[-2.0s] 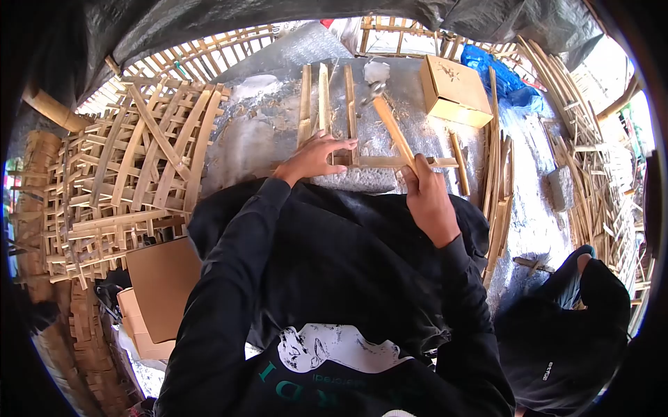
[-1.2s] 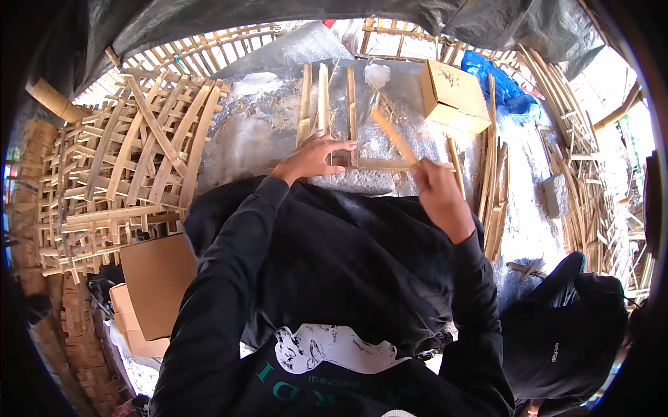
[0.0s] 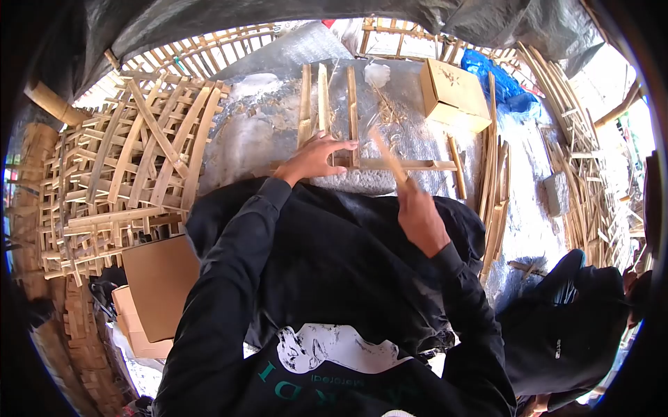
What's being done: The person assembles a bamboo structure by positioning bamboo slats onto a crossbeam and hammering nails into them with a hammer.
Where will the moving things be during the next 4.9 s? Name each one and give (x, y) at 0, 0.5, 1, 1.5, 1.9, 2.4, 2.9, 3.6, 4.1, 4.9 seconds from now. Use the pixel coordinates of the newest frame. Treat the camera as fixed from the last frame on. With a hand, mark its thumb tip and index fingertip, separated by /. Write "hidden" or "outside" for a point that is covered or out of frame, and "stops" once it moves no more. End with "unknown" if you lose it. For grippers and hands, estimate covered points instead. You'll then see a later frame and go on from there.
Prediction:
wooden-handled hammer: (387, 155) (379, 171) (383, 170) (387, 165) (378, 173) (386, 168) (383, 161) (386, 160) (379, 109) (353, 122)
left hand: (342, 171)/(355, 148) (341, 171)/(353, 147) (343, 171)/(357, 147) (343, 170)/(357, 147) (339, 168)/(351, 145) (342, 170)/(357, 148) (342, 169)/(356, 145) (339, 167)/(357, 145) (330, 140)/(316, 120) (335, 150)/(324, 129)
right hand: (398, 191)/(406, 190) (394, 200)/(402, 197) (398, 200)/(406, 197) (405, 193)/(411, 193) (397, 201)/(405, 200) (404, 195)/(413, 191) (399, 193)/(411, 196) (395, 195)/(403, 196) (383, 137)/(393, 145) (354, 151)/(363, 151)

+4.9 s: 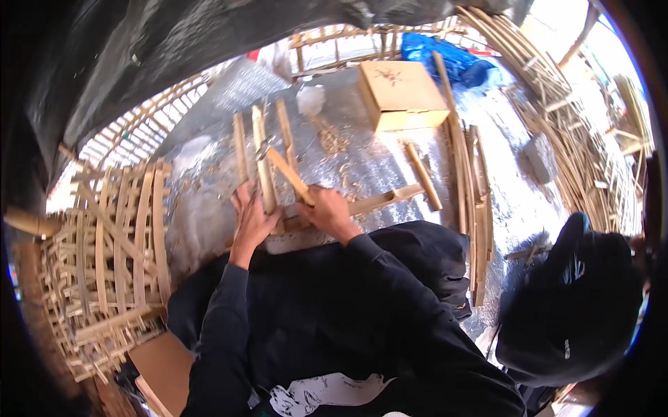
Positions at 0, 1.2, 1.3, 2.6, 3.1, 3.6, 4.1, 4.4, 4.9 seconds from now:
left hand: (281, 209)/(263, 189) (281, 211)/(259, 192) (281, 211)/(260, 191) (282, 211)/(259, 193) (283, 210)/(260, 195) (286, 207)/(264, 190) (261, 205)/(247, 191) (261, 206)/(250, 197) (248, 201)/(241, 192)

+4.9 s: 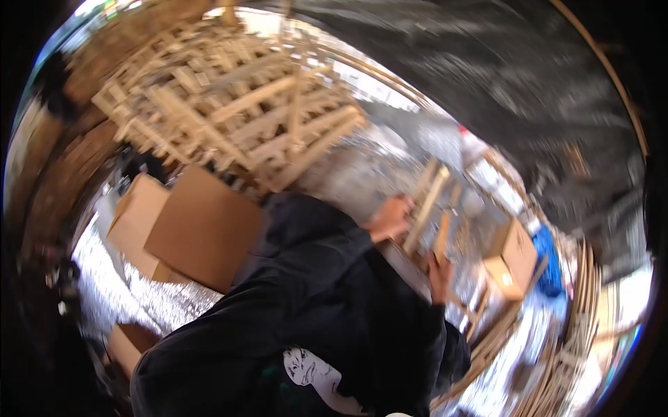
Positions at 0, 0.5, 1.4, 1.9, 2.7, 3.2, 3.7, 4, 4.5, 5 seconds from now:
wooden-handled hammer: (441, 238) (439, 235) (498, 260) (489, 257) (529, 285) (507, 271) (481, 265) (484, 269) (473, 264) (472, 267)
bamboo crossbeam with three attached slats: (420, 263) (415, 261) (405, 247) (412, 250) (466, 165) (433, 209) (417, 247) (411, 255) (415, 263) (415, 263)
left hand: (406, 214)/(410, 205) (409, 220)/(395, 204) (382, 200)/(369, 189) (408, 230)/(416, 210) (488, 157)/(479, 158) (420, 170)/(428, 179) (399, 222)/(401, 225) (413, 244)/(415, 237) (412, 260)/(420, 244) (409, 261)/(423, 255)
right hand: (430, 252)/(431, 261) (427, 252)/(432, 265) (482, 271)/(480, 281) (471, 272)/(470, 285) (509, 290)/(501, 293) (490, 282)/(484, 280) (465, 277)/(462, 286) (467, 281)/(465, 291) (458, 283)/(459, 290) (459, 284)/(461, 292)

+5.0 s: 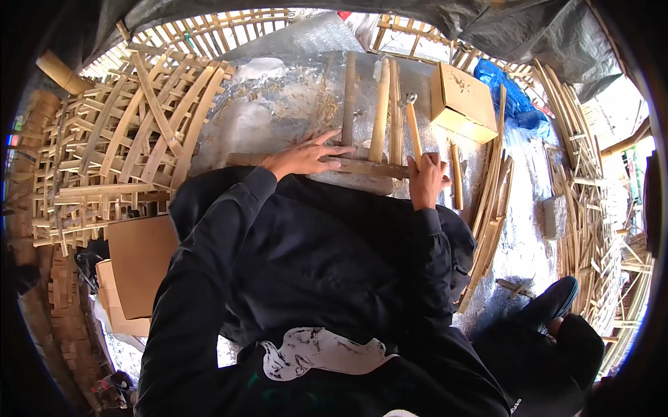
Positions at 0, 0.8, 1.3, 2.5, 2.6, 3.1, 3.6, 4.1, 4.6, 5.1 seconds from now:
wooden-handled hammer: (414, 133) (395, 174) (379, 180) (380, 176) (387, 156) (370, 188) (352, 200) (375, 183) (394, 173) (448, 154)
left hand: (337, 167)/(350, 152) (339, 172)/(353, 149) (335, 177)/(350, 151) (335, 177)/(348, 151) (337, 180)/(346, 152) (335, 180)/(349, 151) (326, 185)/(355, 151) (326, 179)/(352, 147) (331, 184)/(353, 150) (333, 178)/(347, 138)
right hand: (410, 158)/(419, 166) (401, 204)/(403, 219) (398, 204)/(405, 212) (393, 206)/(407, 205) (392, 196)/(405, 196) (379, 222)/(393, 224) (366, 230)/(379, 232) (375, 218)/(388, 222) (394, 206)/(401, 218) (435, 177)/(436, 190)

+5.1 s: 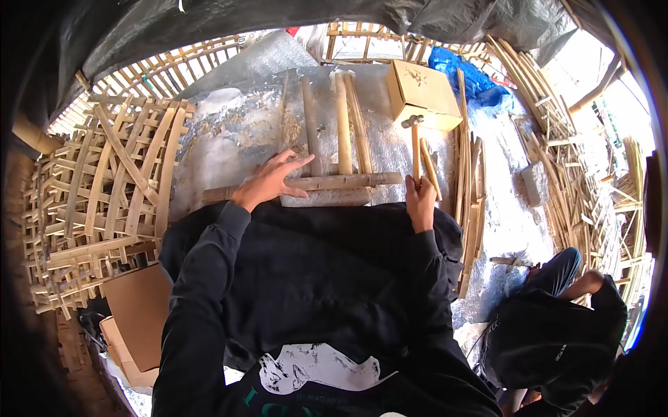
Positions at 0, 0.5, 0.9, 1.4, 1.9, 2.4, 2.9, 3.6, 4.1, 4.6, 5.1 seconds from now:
left hand: (308, 199)/(313, 157) (273, 168)/(272, 164) (274, 156)/(268, 163) (274, 160)/(271, 161) stops
right hand: (407, 176)/(411, 188) (404, 174)/(406, 187) (398, 178)/(395, 183) (410, 181)/(400, 171) (396, 194)/(399, 179) (398, 194)/(403, 180) (391, 195)/(400, 189) (392, 194)/(400, 194) (391, 197)/(399, 197) (394, 195)/(406, 196) (400, 191)/(412, 192)

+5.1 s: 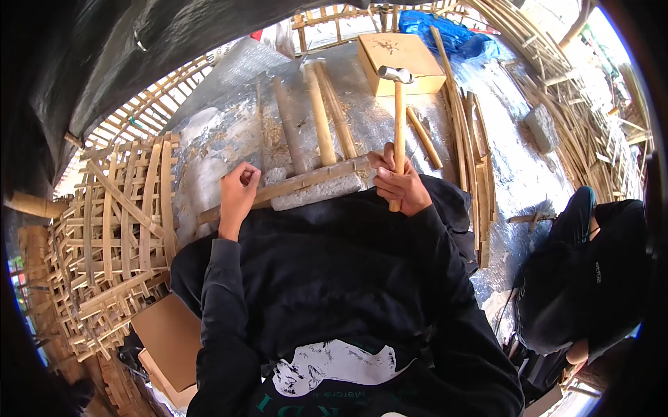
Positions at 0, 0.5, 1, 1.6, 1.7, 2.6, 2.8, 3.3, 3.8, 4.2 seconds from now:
wooden-handled hammer: (400, 129) (446, 189) (446, 191) (451, 153) (446, 143) (437, 135) (436, 135) (428, 135) stops
left hand: (258, 172)/(256, 175) (261, 175)/(260, 177) (285, 182)/(280, 167) (341, 180)/(336, 153) (340, 180)/(335, 154) (346, 181)/(330, 150) (345, 180)/(329, 150) (342, 177)/(329, 148) (340, 175)/(319, 138) (341, 176)/(319, 138)
right hand: (380, 171)/(394, 169) (407, 146)/(416, 152) (411, 147)/(409, 144) (404, 152)/(398, 160) (403, 150)/(399, 158) (400, 151)/(399, 163) (399, 150)/(399, 161) (395, 152)/(397, 165) stops

